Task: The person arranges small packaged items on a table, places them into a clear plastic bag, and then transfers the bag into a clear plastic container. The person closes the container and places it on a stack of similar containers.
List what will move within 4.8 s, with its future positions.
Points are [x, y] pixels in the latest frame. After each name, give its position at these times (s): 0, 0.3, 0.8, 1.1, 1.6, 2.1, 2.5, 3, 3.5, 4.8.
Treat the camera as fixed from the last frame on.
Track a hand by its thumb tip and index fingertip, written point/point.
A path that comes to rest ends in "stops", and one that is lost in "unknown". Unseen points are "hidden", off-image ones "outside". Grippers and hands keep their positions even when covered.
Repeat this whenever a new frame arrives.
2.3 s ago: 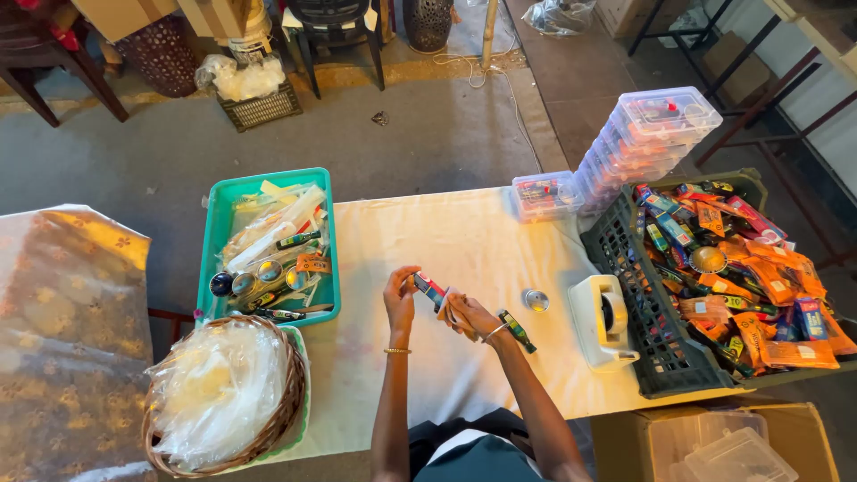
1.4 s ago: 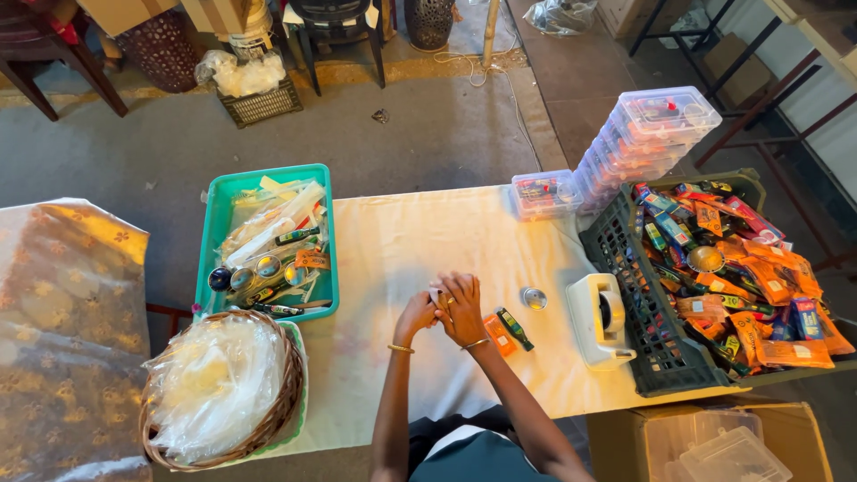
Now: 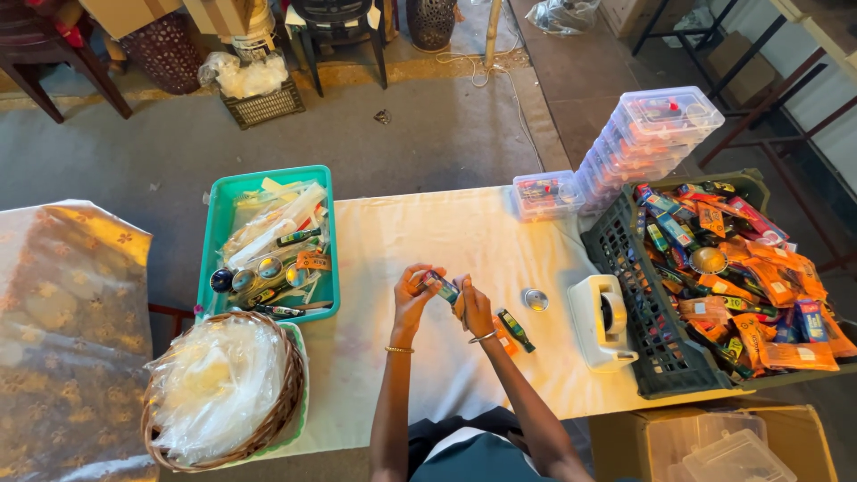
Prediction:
brown wiping cloth: [461, 303] [456, 303] [446, 315] [446, 314] [452, 317] [453, 319] [448, 320] [450, 295] [461, 312] [466, 302]
left hand: [438, 282]/[430, 267] [427, 281]/[423, 269] [430, 285]/[428, 272] [425, 279]/[421, 266] [448, 292]/[448, 284] [440, 284]/[444, 280] [437, 286]/[446, 290] [449, 314]/[443, 307] [450, 293]/[449, 280] [418, 280]/[425, 269]
right hand: [468, 280]/[452, 288] [458, 285]/[457, 283] [447, 297]/[447, 297] [452, 293]/[443, 303] [458, 292]/[457, 305] [464, 288]/[441, 305] [445, 300]/[457, 293] [444, 308]/[443, 284] [462, 297]/[457, 296] [461, 300]/[464, 289]

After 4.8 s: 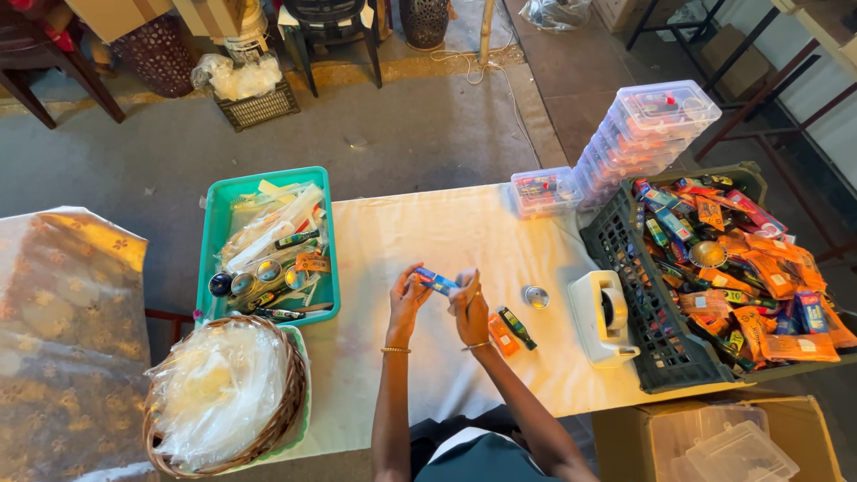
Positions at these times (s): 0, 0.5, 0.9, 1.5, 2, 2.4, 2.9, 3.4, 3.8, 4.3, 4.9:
small red and blue box: [437, 283] [427, 286] [436, 320] [452, 300] [413, 299] [419, 300] [398, 320] stops
orange sachet: [502, 336] [502, 336] [502, 336] [502, 336] [502, 336] [477, 316] [446, 292] [432, 265] [440, 308] [442, 311] [450, 307]
brown wiping cloth: [462, 295] [471, 286] [444, 298] [469, 306] [509, 297] [509, 316] [474, 290] [439, 274] [453, 288] [452, 294] [460, 288]
left hand: [414, 274]/[420, 263] [421, 277]/[435, 285] [443, 304]/[449, 312] [463, 307]/[454, 298] [416, 310]/[398, 298] [434, 309]/[419, 296] [450, 295]/[454, 295] [399, 271]/[434, 263] [447, 282]/[457, 300] stops
right hand: [457, 292]/[459, 282] [468, 285]/[474, 276] [441, 306]/[442, 281] [470, 280]/[458, 303] [495, 292]/[508, 294] [487, 311]/[491, 306] [466, 279]/[480, 277] [427, 308]/[424, 289] [450, 290]/[452, 274] [454, 294]/[464, 267] [459, 286]/[462, 267]

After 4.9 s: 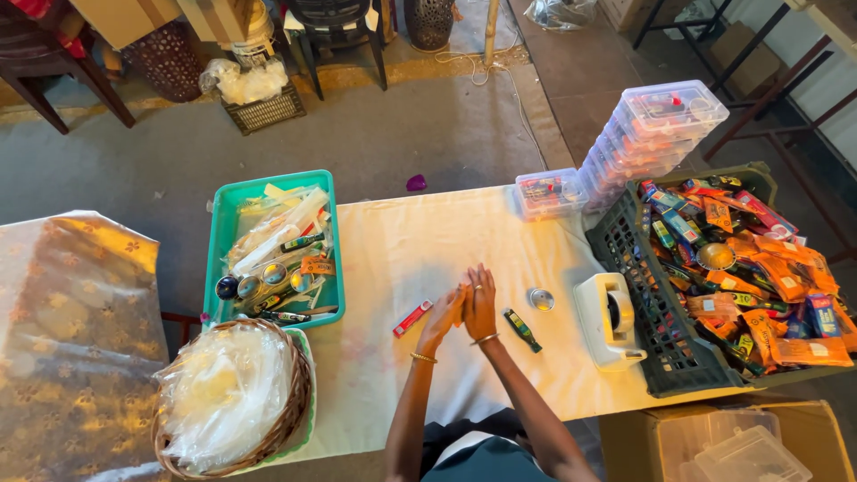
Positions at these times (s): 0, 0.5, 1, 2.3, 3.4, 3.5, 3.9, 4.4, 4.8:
orange sachet: [459, 307] [451, 310] [453, 309] [454, 307] [431, 287] [422, 289] [445, 297] [443, 305] [443, 286]
brown wiping cloth: [469, 288] [464, 292] [462, 294] [466, 295] [421, 299] [410, 303] [447, 287] [448, 286] [429, 298]
left hand: [461, 284]/[465, 304] [448, 280]/[454, 303] [446, 280]/[460, 294] [465, 319]/[459, 296] [415, 278]/[431, 267] [401, 284]/[418, 271] [429, 285]/[437, 296] [420, 276]/[452, 278] [409, 279]/[440, 277]
right hand: [467, 286]/[471, 267] [464, 286]/[466, 269] [468, 285]/[465, 270] [471, 287]/[471, 288] [436, 311]/[438, 289] [424, 320]/[418, 297] [459, 294]/[457, 268] [449, 291]/[451, 270] [431, 318]/[424, 295]

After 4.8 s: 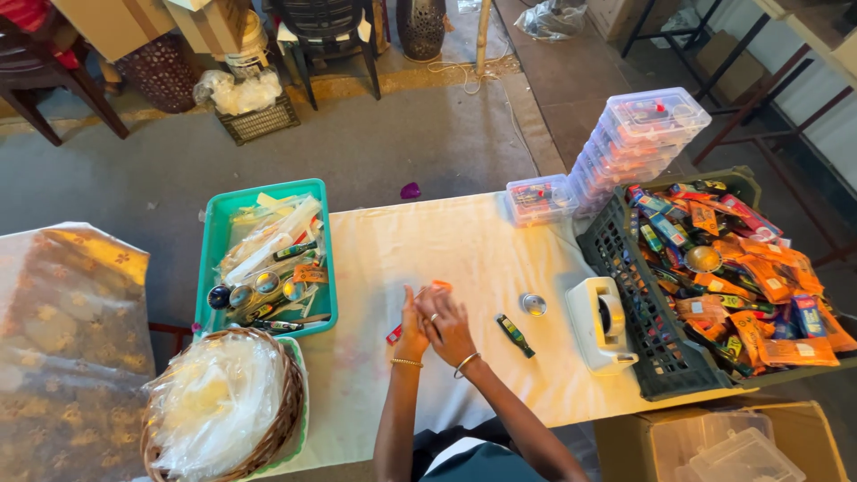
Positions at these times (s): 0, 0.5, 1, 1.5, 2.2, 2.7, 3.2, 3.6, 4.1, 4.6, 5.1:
orange sachet: [438, 291] [438, 291] [441, 318] [437, 292] [450, 309] [430, 297] [426, 292] [430, 292] [437, 292] [444, 292] [447, 325]
brown wiping cloth: [424, 303] [422, 308] [448, 304] [416, 309] [477, 294] [421, 308] [419, 304] [443, 296] [438, 298] [426, 303] [446, 306]
left hand: [405, 285]/[435, 282] [407, 284]/[437, 287] [439, 288]/[449, 310] [395, 290]/[428, 289] [446, 301]/[453, 293] [419, 295]/[429, 285] [410, 288]/[432, 283] [429, 284]/[447, 301] [424, 290]/[440, 303] [418, 285]/[446, 292] [456, 302]/[457, 321]
right hand: [426, 323]/[419, 300] [429, 320]/[422, 298] [444, 300]/[449, 299] [421, 322]/[414, 305] [481, 290]/[476, 278] [420, 326]/[419, 301] [428, 324]/[425, 296] [436, 310]/[441, 285] [433, 316]/[437, 287] [425, 325]/[422, 296] [452, 305]/[452, 308]

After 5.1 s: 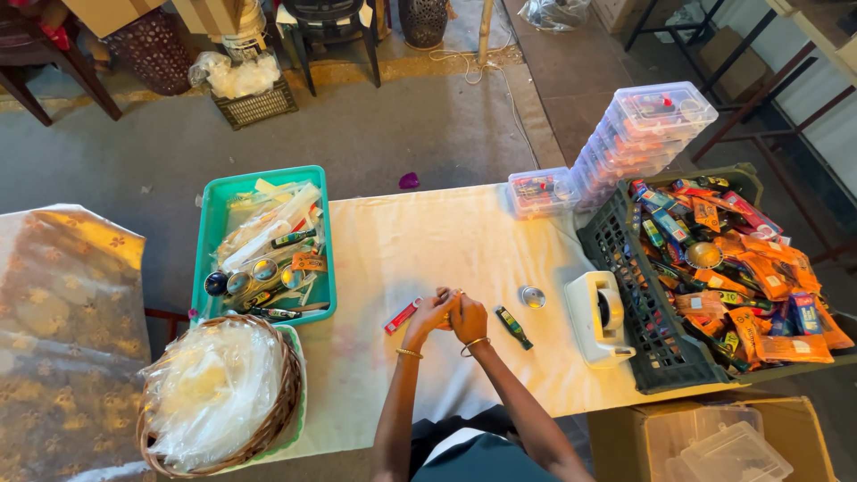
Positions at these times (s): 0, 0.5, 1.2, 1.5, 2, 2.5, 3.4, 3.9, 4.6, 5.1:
orange sachet: [446, 315] [445, 284] [450, 301] [447, 298] [441, 292] [445, 302] [452, 307] [456, 310] [450, 311] hidden
brown wiping cloth: [446, 296] [426, 291] [465, 288] [428, 290] [450, 288] [448, 297] [437, 290] [470, 290] [465, 285] [445, 288]
left hand: [455, 292]/[456, 311] [416, 272]/[445, 276] [449, 289]/[456, 283] [429, 286]/[433, 272] [429, 277]/[441, 273] [467, 297]/[465, 302] [443, 284]/[450, 286] [458, 305]/[459, 300] [446, 285]/[463, 287] [427, 282]/[451, 278]
right hand: [452, 295]/[451, 297] [430, 309]/[423, 286] [471, 292]/[471, 270] [431, 306]/[428, 281] [449, 294]/[449, 276] [444, 306]/[446, 296] [432, 306]/[442, 280] [476, 286]/[465, 280] [471, 282]/[475, 266] [439, 308]/[441, 284]

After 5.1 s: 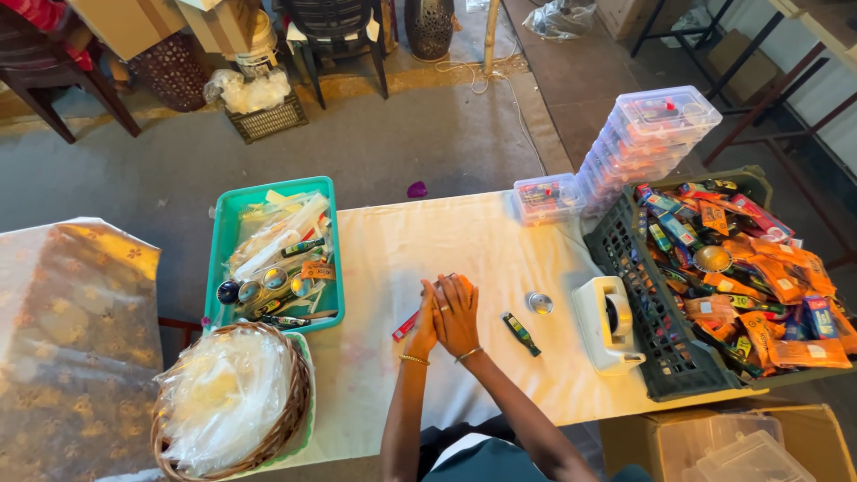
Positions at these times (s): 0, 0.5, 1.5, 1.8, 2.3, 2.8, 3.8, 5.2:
orange sachet: hidden hidden [436, 307] [436, 293] [446, 290] [457, 287] hidden [406, 323]
brown wiping cloth: [439, 288] [443, 290] [449, 298] [455, 292] [444, 283] [438, 296] [510, 314] [480, 292]
black and green tube: [521, 333] [521, 333] [521, 333] [521, 333] [521, 333] [521, 333] hidden [466, 315]
left hand: [422, 282]/[447, 279] [457, 288]/[450, 314] [459, 310]/[456, 306] [443, 291]/[428, 284] [435, 283]/[453, 277] [421, 282]/[451, 280] [434, 320]/[439, 315] [463, 303]/[464, 310]
right hand: [434, 307]/[435, 284] [451, 291]/[450, 295] [447, 294]/[446, 289] [454, 288]/[456, 282] [442, 293]/[442, 275] [433, 313]/[429, 293] [497, 320]/[518, 305] [469, 284]/[481, 282]

